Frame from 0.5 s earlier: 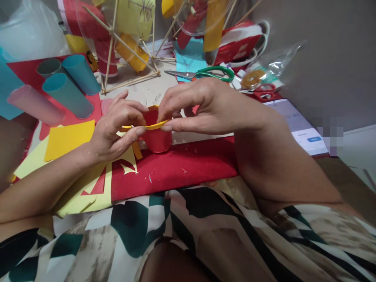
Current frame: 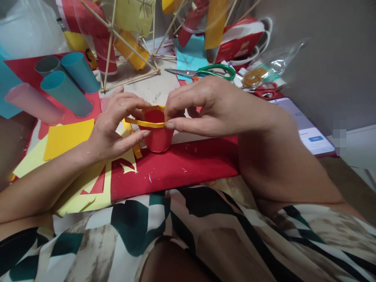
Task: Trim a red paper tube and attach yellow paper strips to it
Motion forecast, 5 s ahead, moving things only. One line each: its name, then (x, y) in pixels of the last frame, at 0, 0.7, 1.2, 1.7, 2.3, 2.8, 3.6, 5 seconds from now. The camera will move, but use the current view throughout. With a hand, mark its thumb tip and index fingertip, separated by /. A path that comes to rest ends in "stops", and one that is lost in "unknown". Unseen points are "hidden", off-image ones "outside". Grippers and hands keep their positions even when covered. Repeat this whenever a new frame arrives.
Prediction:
red paper tube with yellow rim strip: (157, 132) (157, 133) (150, 135) (148, 137) (147, 138) (150, 136) (152, 133) (153, 133)
left hand: (151, 136)/(152, 108) (155, 139)/(153, 110) (153, 138)/(157, 109) (142, 128)/(154, 112) (141, 124)/(150, 122) (152, 137)/(154, 113) (144, 127)/(144, 118) (143, 131)/(154, 110)
right hand: (163, 128)/(173, 132) (164, 129)/(171, 140) (164, 132)/(182, 140) (163, 128)/(174, 139) (163, 129)/(169, 139) (168, 127)/(174, 136) (165, 122)/(176, 132) (165, 121)/(180, 133)

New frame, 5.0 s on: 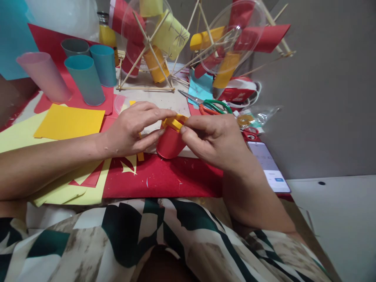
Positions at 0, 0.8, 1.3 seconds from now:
left hand: (162, 134)/(180, 119) (163, 136)/(181, 122) (166, 142)/(174, 130)
right hand: (186, 131)/(197, 145) (187, 136)/(199, 147) (182, 141)/(193, 152)

